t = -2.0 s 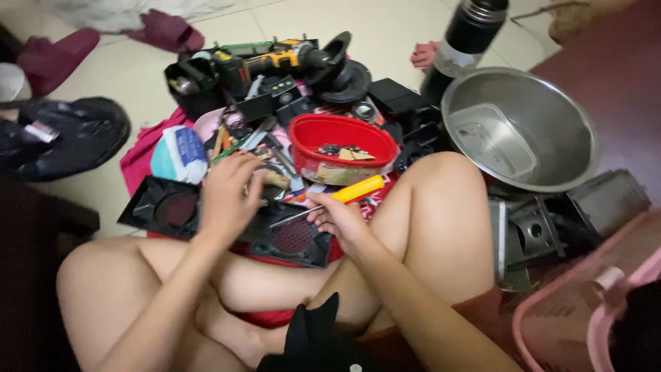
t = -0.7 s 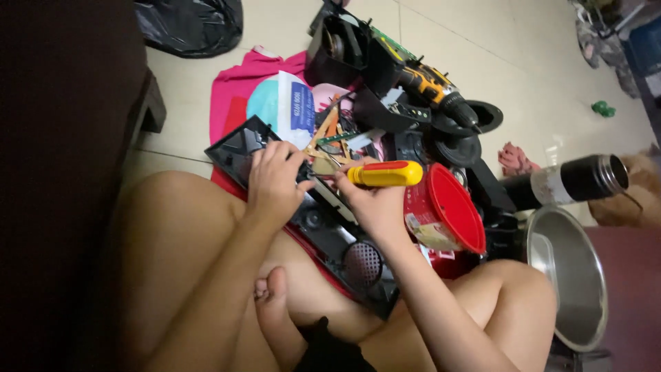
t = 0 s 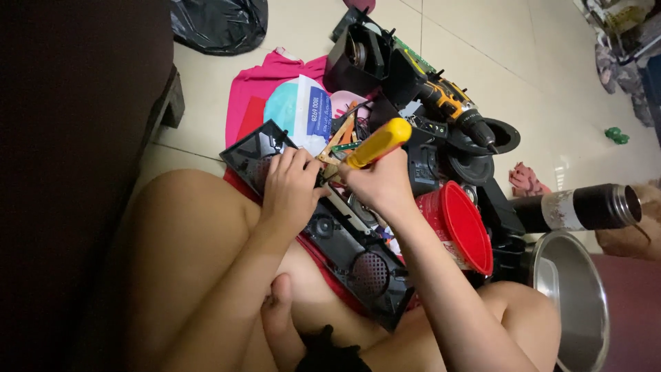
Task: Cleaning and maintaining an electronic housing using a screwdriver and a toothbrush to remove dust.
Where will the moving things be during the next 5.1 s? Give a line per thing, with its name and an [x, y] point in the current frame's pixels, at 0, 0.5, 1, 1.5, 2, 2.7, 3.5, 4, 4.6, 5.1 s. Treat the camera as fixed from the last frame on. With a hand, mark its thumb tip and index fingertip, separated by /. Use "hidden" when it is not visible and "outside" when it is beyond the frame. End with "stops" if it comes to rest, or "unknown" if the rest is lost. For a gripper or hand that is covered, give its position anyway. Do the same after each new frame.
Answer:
yellow and red screwdriver: [358, 158] [359, 145] [380, 156] [390, 177] [387, 177] [380, 170] [371, 159] [378, 164] [366, 160] [368, 162]
black plastic speaker housing: [321, 222] [321, 224] [322, 227] [321, 229] [323, 229] [321, 231] [325, 231] [325, 231] [324, 231] [322, 237]
left hand: [329, 195]/[319, 171] [332, 198]/[322, 171] [331, 199]/[322, 173] [332, 199]/[321, 176] [334, 199]/[322, 175] [335, 197]/[323, 174] [331, 199]/[322, 177] [334, 198]/[321, 179] [333, 198]/[324, 174] [349, 184]/[335, 148]
right hand: [344, 172]/[354, 157] [339, 163]/[343, 155] [349, 153]/[364, 151] [370, 161]/[371, 172] [365, 162]/[363, 171] [361, 159]/[360, 168] [375, 146]/[384, 146] [400, 174]/[390, 166] [366, 171]/[373, 151] [368, 152]/[368, 149]

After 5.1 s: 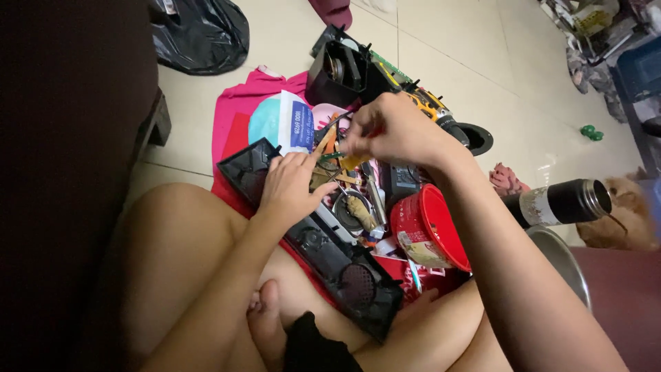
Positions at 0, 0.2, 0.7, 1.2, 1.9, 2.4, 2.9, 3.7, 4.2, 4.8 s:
left hand: [335, 185]/[319, 151] [337, 193]/[319, 151] [328, 197]/[309, 179] stops
right hand: [350, 152]/[349, 150] [353, 135]/[364, 129] [363, 155]/[352, 145] [339, 156]/[344, 142] [350, 157]/[356, 141] [366, 158]/[360, 135] [371, 162]/[369, 142] [358, 150]/[362, 136] [352, 143]/[367, 137] [352, 131]/[379, 140]

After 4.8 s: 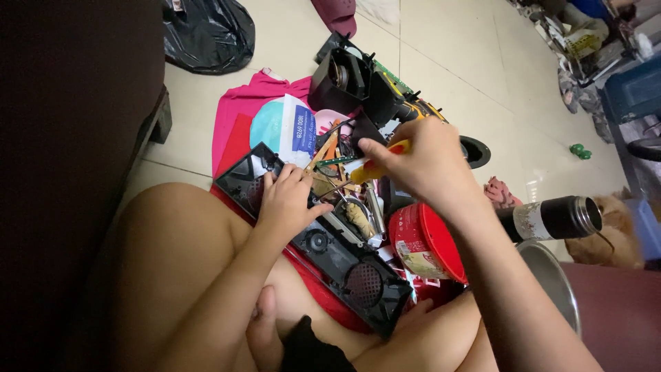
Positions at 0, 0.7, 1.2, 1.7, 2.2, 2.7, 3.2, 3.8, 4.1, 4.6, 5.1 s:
yellow and red screwdriver: [359, 176] [368, 176] [366, 181] [371, 178] [442, 237] [446, 340] [447, 342] [443, 342] [442, 342] [435, 341] [441, 341]
black plastic speaker housing: [316, 241] [317, 240] [319, 237] [321, 237] [323, 243] [321, 249] [325, 250] [322, 248] [327, 251] [355, 269] [355, 269]
left hand: [328, 209]/[311, 192] [330, 209]/[313, 193] [331, 211]/[321, 183] [321, 201]/[322, 196] [318, 198]/[322, 196] [315, 197]/[315, 188] [300, 195]/[314, 195] [309, 194]/[308, 193] [305, 193]/[314, 188] [351, 205]/[356, 209] [464, 249]/[489, 230]
right hand: [360, 148]/[385, 158] [375, 163]/[384, 150] [372, 166]/[389, 174] [369, 164]/[380, 161] [457, 219]/[457, 228] [469, 342]/[457, 334] [468, 337]/[458, 331] [467, 337]/[454, 330] [465, 339]/[452, 329] stops

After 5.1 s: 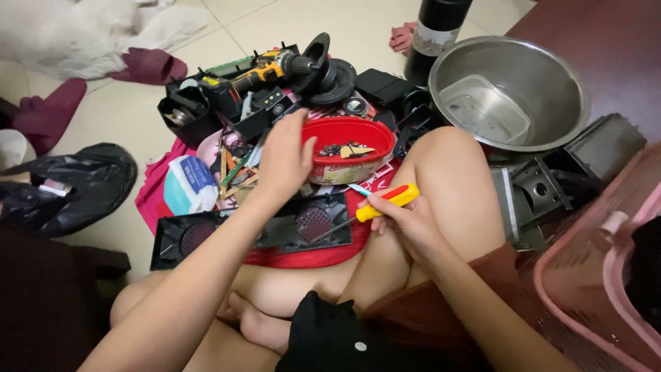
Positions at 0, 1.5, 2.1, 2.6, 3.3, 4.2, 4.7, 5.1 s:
yellow and red screwdriver: [366, 213] [262, 232] [298, 247] [307, 255] [324, 241] [178, 238] [173, 216] [172, 216]
black plastic speaker housing: [260, 232] [241, 235] [247, 235] [252, 233] [264, 229] [253, 238] [246, 235] [251, 232]
translucent grey plastic strip: hidden [209, 181] [256, 189] [266, 134] stops
left hand: [313, 140]/[306, 111] [207, 179]/[205, 184] [265, 184]/[255, 183] [304, 254]/[273, 202] [271, 254]/[261, 242] [259, 250]/[251, 246] [251, 246]/[245, 245] [245, 246]/[239, 244]
right hand: [371, 198]/[369, 198] [295, 226]/[307, 224] [313, 238]/[326, 237] [320, 249]/[327, 240] [362, 210]/[371, 209] [227, 218]/[216, 206] [221, 195]/[209, 185] [228, 216]/[238, 211]

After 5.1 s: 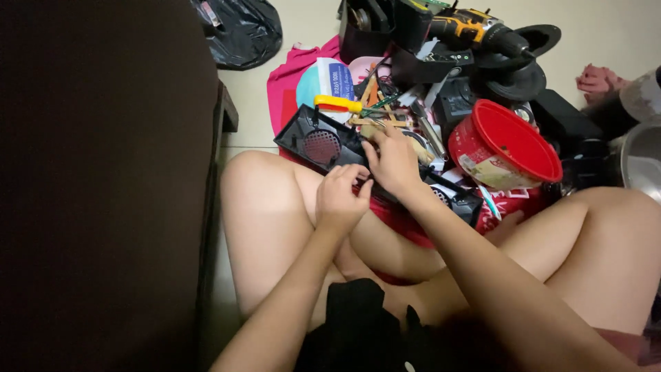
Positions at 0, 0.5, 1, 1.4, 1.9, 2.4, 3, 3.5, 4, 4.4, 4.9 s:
black plastic speaker housing: [372, 174] [400, 165] [488, 209] [607, 264] [629, 345] outside outside outside [576, 293] [576, 299] [541, 327]
reddish-brown towel: [537, 346] [537, 346] [537, 346] outside [527, 357] [485, 325] [462, 304] [470, 296] [501, 345] [481, 315] [502, 365]
left hand: [370, 184]/[367, 179] [379, 195]/[367, 203] [521, 339]/[503, 283] [546, 338]/[532, 313] [521, 271]/[494, 261] [443, 241]/[437, 233] [448, 234]/[450, 224] [446, 217]/[454, 208] [458, 300]/[448, 277] [391, 179]/[389, 166] [361, 210]/[364, 203]
right hand: [364, 146]/[372, 146] [409, 136]/[413, 139] [507, 162]/[503, 165] outside/[649, 214] outside outside outside/[660, 335] [640, 324]/[647, 316] [612, 250]/[593, 228] [629, 268]/[603, 245] [546, 286]/[527, 278]

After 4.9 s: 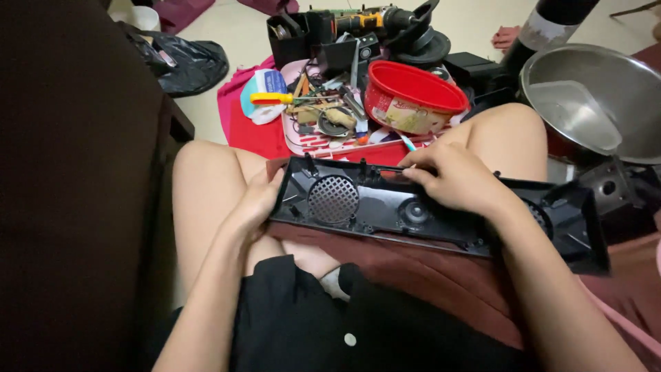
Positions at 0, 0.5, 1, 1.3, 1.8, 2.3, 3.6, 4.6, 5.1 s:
black plastic speaker housing: [421, 210] [421, 217] [413, 216] [407, 217] [410, 217] [393, 205] [384, 217] stops
red plastic tub: [415, 98] [415, 98] [415, 98] [415, 98] [415, 98] [415, 98] [397, 88] [425, 72] [425, 72]
blue and white toothbrush: [407, 142] [407, 142] [407, 142] [407, 142] [407, 142] [407, 142] [407, 142] [388, 121] [463, 50]
reddish-brown towel: [434, 274] [404, 274] [412, 278] [402, 276] [384, 276] [376, 268] [406, 278] stops
left hand: [280, 166]/[289, 165] [232, 207]/[232, 190] [261, 233]/[260, 225] [249, 211]/[255, 215] [238, 203]/[230, 212] [211, 174]/[209, 186] [277, 193]/[278, 184] [277, 195]/[279, 186] [261, 188]/[271, 187]
right hand: [411, 174]/[402, 175] [389, 183]/[388, 183] [385, 191]/[381, 178] [383, 191]/[381, 176] [386, 185]/[384, 186] [382, 174]/[378, 168] [411, 93]/[417, 93] [400, 140]/[410, 130] [493, 77]/[497, 71]

